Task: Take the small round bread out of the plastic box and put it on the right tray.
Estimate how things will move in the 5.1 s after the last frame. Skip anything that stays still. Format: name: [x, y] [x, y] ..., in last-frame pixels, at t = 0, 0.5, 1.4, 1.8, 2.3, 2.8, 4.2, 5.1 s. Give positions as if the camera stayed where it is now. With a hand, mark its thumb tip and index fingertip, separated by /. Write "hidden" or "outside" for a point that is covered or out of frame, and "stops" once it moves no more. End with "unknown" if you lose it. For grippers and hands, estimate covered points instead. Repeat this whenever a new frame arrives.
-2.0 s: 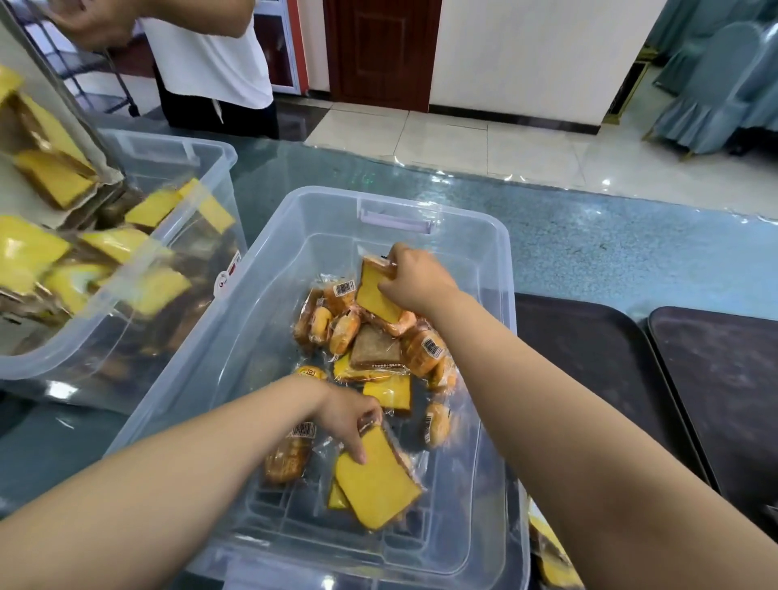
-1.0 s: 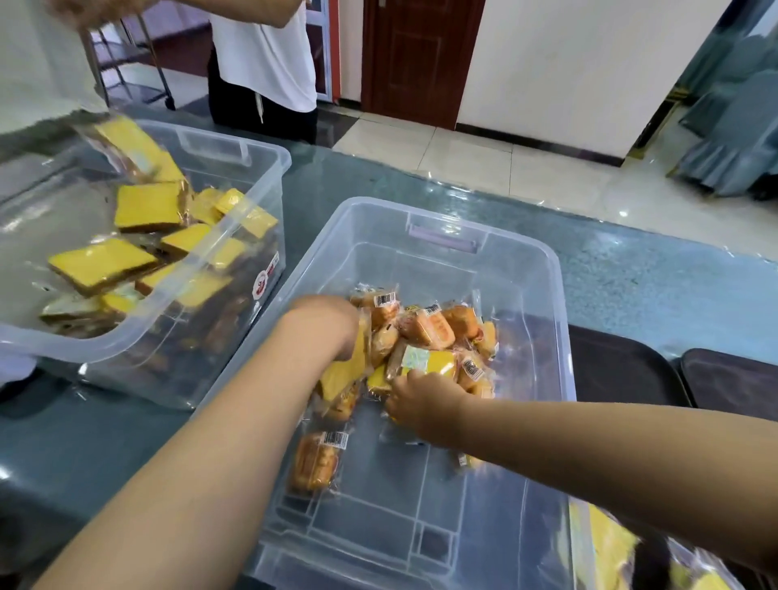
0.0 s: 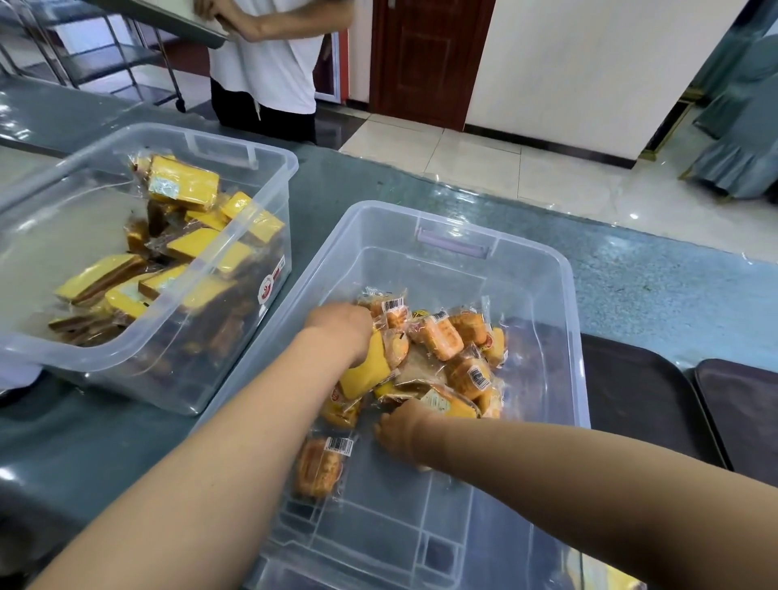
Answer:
wrapped yellow bread slices: [365, 369] [364, 366] [486, 277] [766, 370] [658, 547] [581, 569] [570, 572] hidden
wrapped yellow bread slices: [435, 401] [440, 419] [507, 339] [718, 425] [725, 522] [678, 553] hidden hidden
small wrapped round bread: hidden hidden hidden hidden hidden hidden [408, 329] [379, 318]
small wrapped round breads: [450, 333] [450, 333] [450, 333] [450, 333] [450, 333] [450, 333] [450, 333] [434, 338]
left hand: [347, 342]/[353, 331] [352, 341]/[355, 333] [476, 297]/[484, 253] [755, 401]/outside [624, 586]/[652, 539] outside/[589, 581] [393, 326]/[388, 306] [393, 370]/[396, 326]
right hand: [410, 449]/[374, 420] [419, 436]/[410, 421] [591, 352]/[598, 321] outside outside outside [476, 348]/[475, 315] [434, 363]/[447, 321]

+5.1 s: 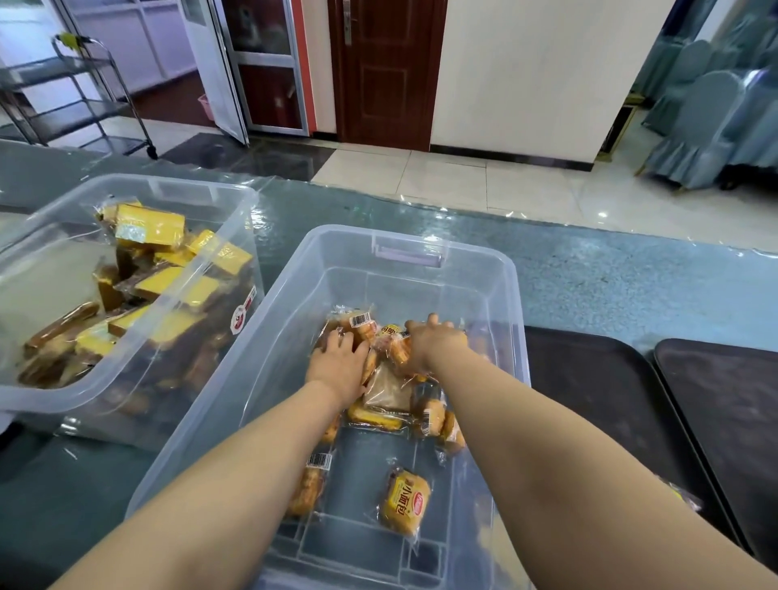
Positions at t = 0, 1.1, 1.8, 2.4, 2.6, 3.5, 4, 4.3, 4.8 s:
small wrapped round bread: [346, 335] [416, 314] [770, 402] outside outside outside outside hidden hidden
small wrapped round breads: [401, 348] hidden outside outside outside outside outside outside hidden
left hand: [364, 382]/[364, 340] [417, 338]/[412, 293] [755, 435]/[750, 377] outside outside outside outside outside outside
right hand: [402, 371]/[413, 330] [495, 328]/[509, 277] outside outside outside outside outside outside outside

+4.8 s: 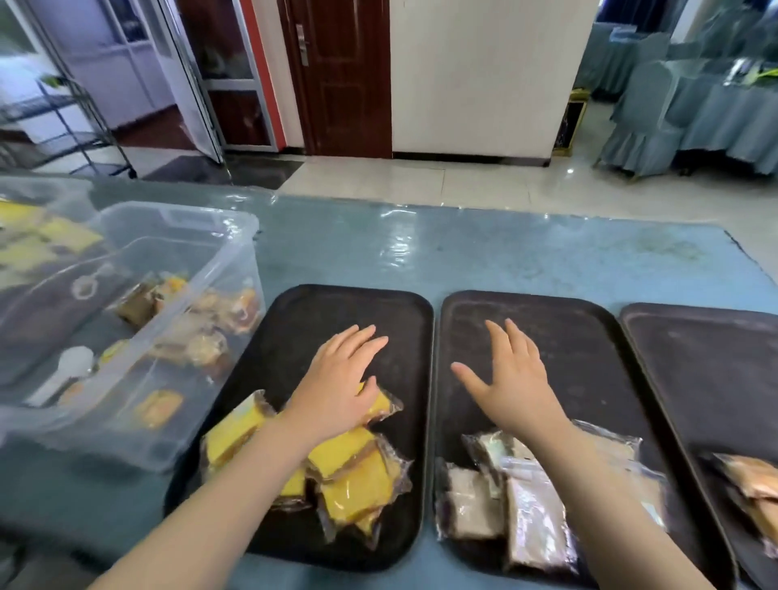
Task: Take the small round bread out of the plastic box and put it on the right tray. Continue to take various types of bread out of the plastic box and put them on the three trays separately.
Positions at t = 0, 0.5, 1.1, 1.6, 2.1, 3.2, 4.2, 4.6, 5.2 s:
wrapped brown bread slice: [179, 329] [179, 329] [179, 329] [179, 329] [171, 326] [109, 319] [135, 336] [132, 335] [114, 336]
wrapped brown bread slice: [136, 304] [136, 304] [136, 304] [136, 304] [136, 304] hidden [142, 292] [142, 294] [128, 272]
wrapped yellow bread slices: [162, 349] [162, 349] [162, 349] [162, 349] [162, 349] [162, 349] [177, 327] [178, 329] [166, 336]
left hand: [376, 370]/[386, 332] [253, 324]/[269, 287] [88, 281]/[107, 261] [116, 325]/[134, 322] [121, 352]/[145, 337] [116, 298]/[108, 287] [122, 316]/[128, 311] [119, 316]/[124, 313] [112, 315]/[123, 310]
right hand: [456, 360]/[491, 318] [318, 346]/[352, 303] [138, 292]/[171, 254] [150, 315]/[165, 294] [174, 337]/[183, 316] [164, 352]/[195, 330] [194, 329]/[203, 315] [192, 329]/[210, 304] [162, 343]/[206, 307]

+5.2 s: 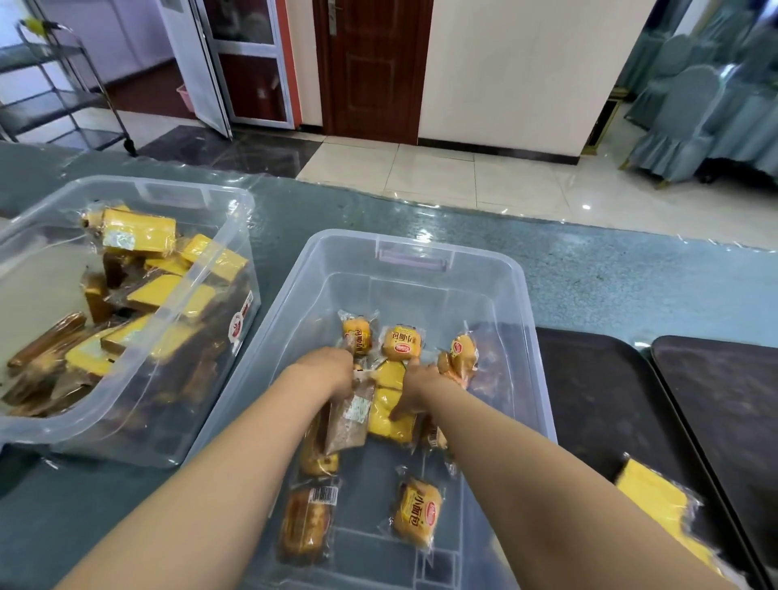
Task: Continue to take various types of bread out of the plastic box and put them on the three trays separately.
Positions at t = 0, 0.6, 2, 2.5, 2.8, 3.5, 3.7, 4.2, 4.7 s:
wrapped brown bread slice: [350, 416] [365, 362] [771, 496] outside outside outside stops
wrapped brown bread slice: [354, 329] [371, 305] [740, 431] outside outside outside stops
wrapped yellow bread slices: [391, 408] [423, 351] [623, 528] stops
left hand: [343, 388]/[341, 376] [369, 344]/[364, 331] [741, 489]/[762, 468] outside outside outside outside [501, 386]/[491, 356] [339, 474]/[351, 444]
right hand: [391, 417]/[415, 363] [432, 355]/[442, 328] [777, 517]/[763, 463] outside outside outside outside [594, 408]/[577, 372] [418, 499]/[420, 451]

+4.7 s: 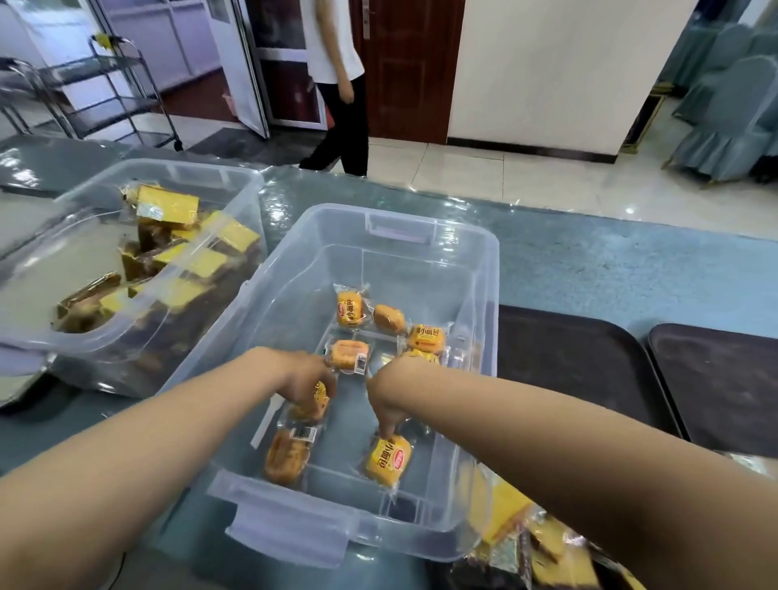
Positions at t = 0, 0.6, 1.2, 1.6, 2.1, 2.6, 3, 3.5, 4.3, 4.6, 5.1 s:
pair of small wrapped round breads: [298, 431] [295, 443] [302, 434] [320, 417] [395, 299] [768, 441] [774, 483] outside outside outside outside
pair of small wrapped round breads: [389, 459] [387, 462] [396, 446] [377, 394] [503, 329] outside outside outside outside outside outside
left hand: [316, 413]/[332, 393] [299, 439]/[336, 399] [311, 430]/[318, 416] [322, 396]/[321, 396] [384, 290]/[393, 287] [744, 437]/[766, 441] [765, 474]/[777, 481] outside outside outside outside
right hand: [383, 438]/[393, 402] [385, 446]/[385, 389] [394, 433]/[389, 396] [374, 399]/[379, 356] [493, 356]/[511, 279] outside outside outside outside outside outside

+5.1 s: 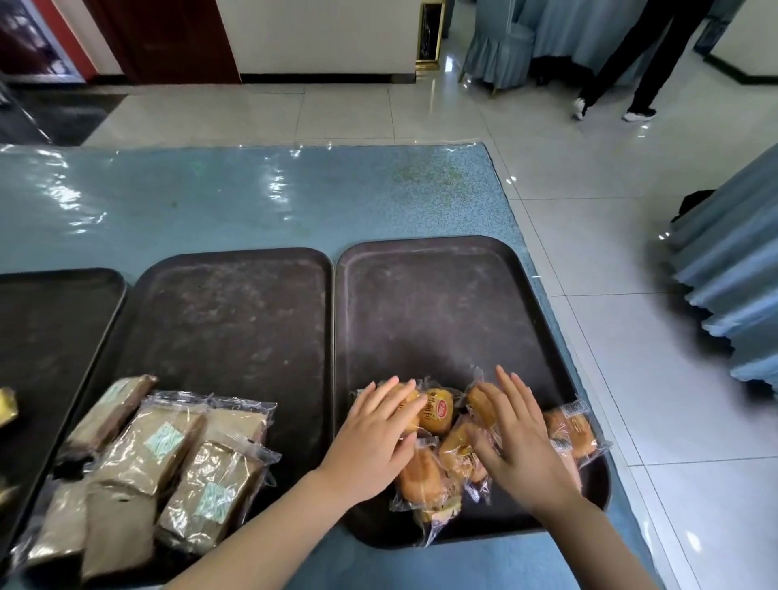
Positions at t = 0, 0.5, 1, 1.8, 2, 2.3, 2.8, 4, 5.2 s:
left hand: [413, 429]/[425, 391] [210, 424]/[235, 388] outside outside outside outside outside outside outside
right hand: [468, 426]/[474, 381] [292, 429]/[320, 382] outside outside outside outside outside outside outside

